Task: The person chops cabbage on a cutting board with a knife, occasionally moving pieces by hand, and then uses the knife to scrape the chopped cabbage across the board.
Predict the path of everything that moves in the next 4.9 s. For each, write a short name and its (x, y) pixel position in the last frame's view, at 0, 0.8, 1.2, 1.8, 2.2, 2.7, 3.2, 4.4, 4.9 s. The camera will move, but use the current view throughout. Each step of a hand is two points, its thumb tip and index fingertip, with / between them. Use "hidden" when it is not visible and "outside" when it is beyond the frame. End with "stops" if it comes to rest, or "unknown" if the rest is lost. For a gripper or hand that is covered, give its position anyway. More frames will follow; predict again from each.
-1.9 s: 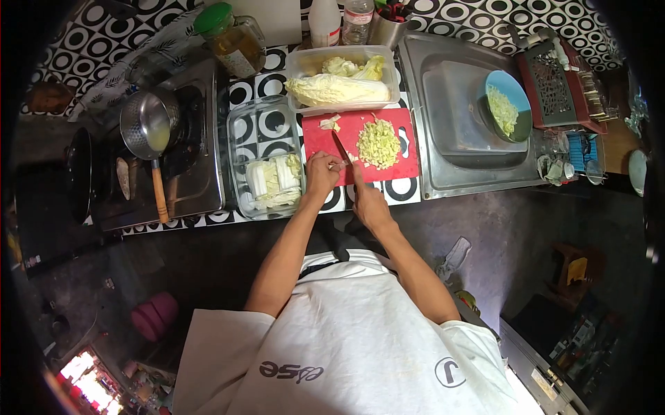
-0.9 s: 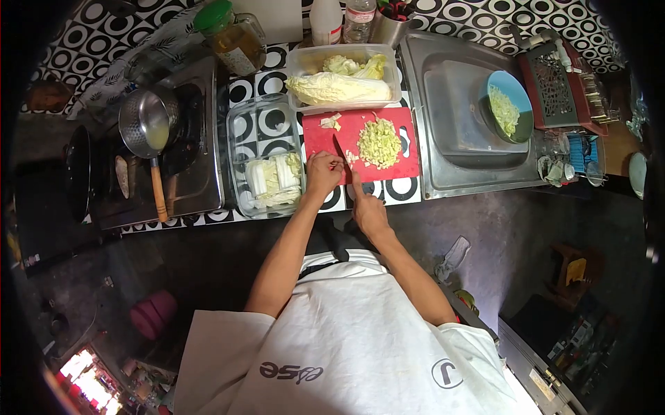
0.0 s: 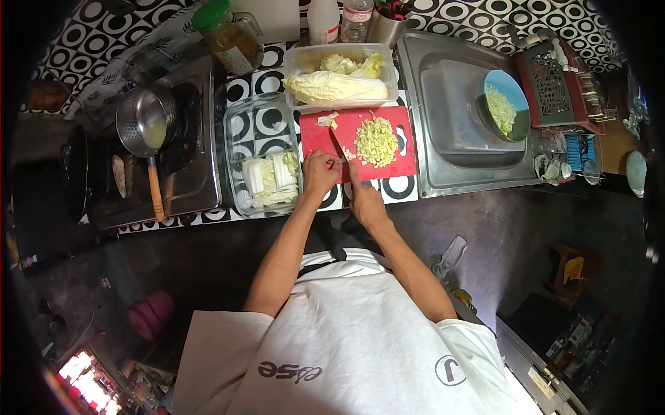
left hand: (338, 163)/(337, 160) (338, 163)/(337, 160) (337, 163)/(337, 159) (338, 165)/(336, 161) (338, 163)/(337, 160) (336, 162)/(336, 159) (337, 161)/(337, 156) (336, 163)/(334, 159) (323, 158)/(327, 150)

